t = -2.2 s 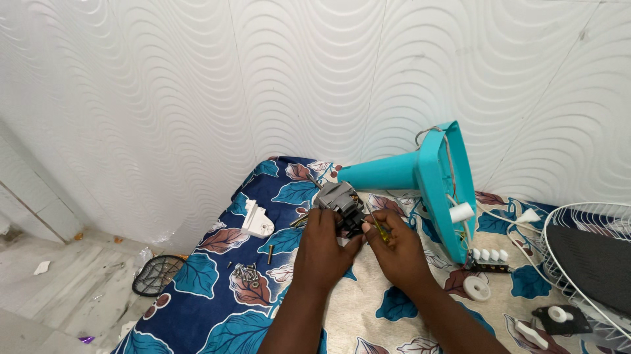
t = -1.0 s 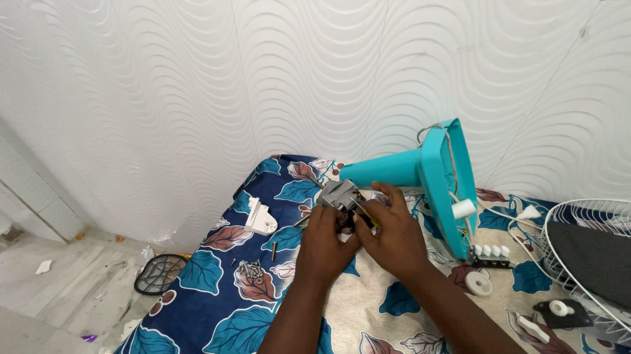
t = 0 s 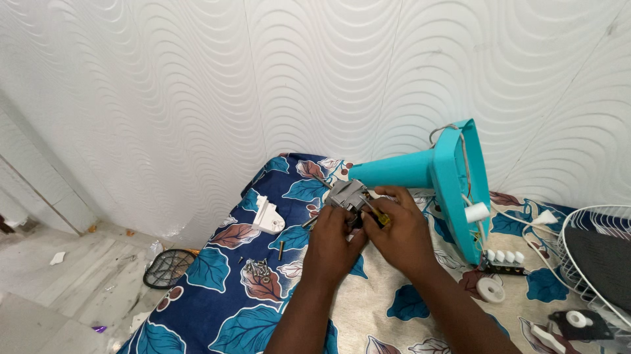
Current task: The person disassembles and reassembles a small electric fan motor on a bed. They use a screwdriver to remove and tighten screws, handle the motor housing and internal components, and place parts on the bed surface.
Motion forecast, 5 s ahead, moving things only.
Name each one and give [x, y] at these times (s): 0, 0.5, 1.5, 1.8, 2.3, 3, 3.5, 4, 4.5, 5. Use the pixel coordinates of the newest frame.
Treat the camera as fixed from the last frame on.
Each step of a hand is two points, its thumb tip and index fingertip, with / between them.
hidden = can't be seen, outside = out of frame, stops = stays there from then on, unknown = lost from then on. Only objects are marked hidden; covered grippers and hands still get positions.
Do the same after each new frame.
yellow-handled screwdriver: [378, 213] [386, 207] [390, 213] [389, 207] [389, 225] [388, 225] [378, 222] stops
left hand: [364, 232]/[352, 219] [366, 230]/[353, 220] [360, 219]/[352, 211] stops
right hand: [365, 218]/[369, 203] [365, 217]/[369, 212] [362, 216]/[371, 210] [387, 210]/[379, 199] [383, 236]/[388, 223] [383, 233]/[389, 225] [378, 226]/[389, 233] [381, 224]/[392, 229] [377, 225]/[388, 228] [375, 227]/[386, 229]

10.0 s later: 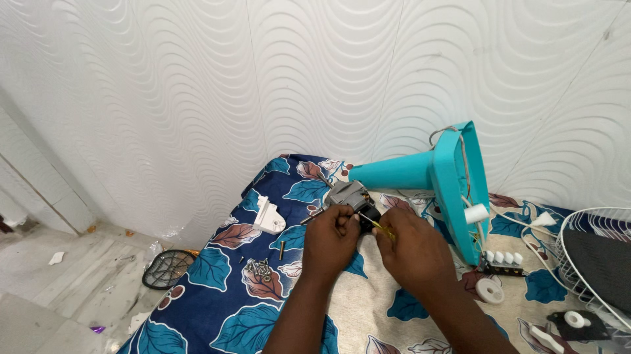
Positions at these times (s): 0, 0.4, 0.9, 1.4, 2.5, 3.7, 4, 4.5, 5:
yellow-handled screwdriver: [380, 227] [380, 228] [379, 227] [378, 225] [376, 228] [379, 223] [374, 231] [392, 203] [407, 212]
left hand: [358, 218]/[355, 214] [356, 218]/[353, 214] [357, 217]/[354, 214] [357, 218]/[354, 215] [356, 218]/[354, 215] [358, 225]/[340, 193] [366, 234]/[348, 188] [354, 217]/[336, 184] [373, 221]/[351, 187]
right hand: [375, 231]/[387, 224] [375, 232]/[385, 222] [371, 229]/[384, 231] [375, 231]/[389, 236] [369, 230]/[383, 233] [367, 231]/[377, 210] [360, 235]/[366, 213] [389, 207]/[379, 214] [381, 214]/[394, 211]

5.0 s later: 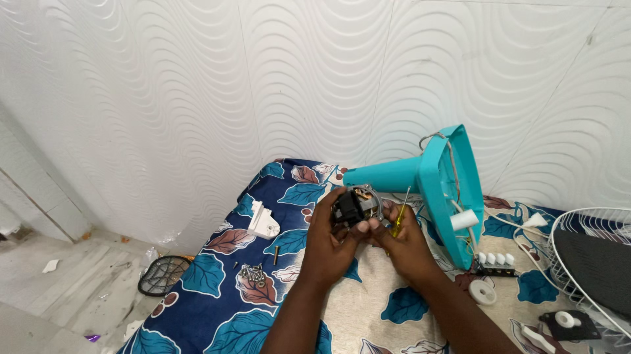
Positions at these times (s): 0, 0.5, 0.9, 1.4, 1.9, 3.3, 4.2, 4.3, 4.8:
left hand: [366, 225]/[344, 190] [360, 219]/[351, 189] [353, 214]/[341, 182] [357, 224]/[351, 190] [351, 221]/[350, 213] [280, 239]/[279, 237] [267, 264]/[257, 267] [261, 254]/[255, 251] [348, 227]/[349, 228]
right hand: [374, 218]/[388, 214] [377, 218]/[388, 211] [369, 232]/[386, 212] [379, 224]/[395, 217] [380, 222]/[391, 214] [372, 230]/[390, 217] [370, 230]/[389, 216] [370, 230]/[388, 217] [373, 226]/[387, 211]

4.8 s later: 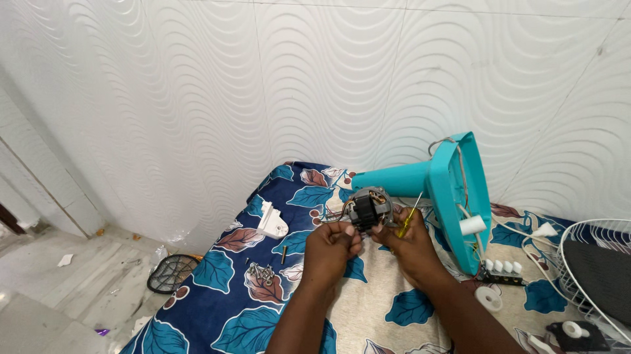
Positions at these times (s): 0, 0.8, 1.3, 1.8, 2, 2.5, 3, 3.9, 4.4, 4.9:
gray and black fan motor: [369, 208] [369, 207] [370, 207] [371, 207] [371, 205] [366, 204] [357, 199] [350, 195] stops
yellow-handled screwdriver: [408, 218] [408, 219] [408, 218] [410, 219] [411, 218] [405, 219] [403, 220] [394, 224] [388, 227] [386, 228]
left hand: [353, 228]/[355, 230] [363, 228]/[362, 228] [368, 227]/[367, 229] [365, 226]/[365, 226] [363, 224]/[366, 224] [356, 214]/[329, 206] [354, 203]/[333, 193] [343, 200]/[323, 188] stops

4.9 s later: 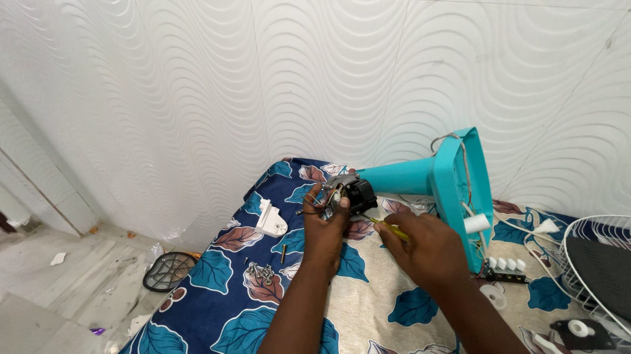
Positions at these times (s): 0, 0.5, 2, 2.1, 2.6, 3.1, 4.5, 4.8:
right hand: [380, 232]/[390, 223] [381, 228]/[395, 221] [384, 227]/[403, 216] [388, 225]/[399, 210] [385, 221]/[398, 215] [386, 222]/[400, 214] [382, 229]/[404, 221] [382, 227]/[396, 212]

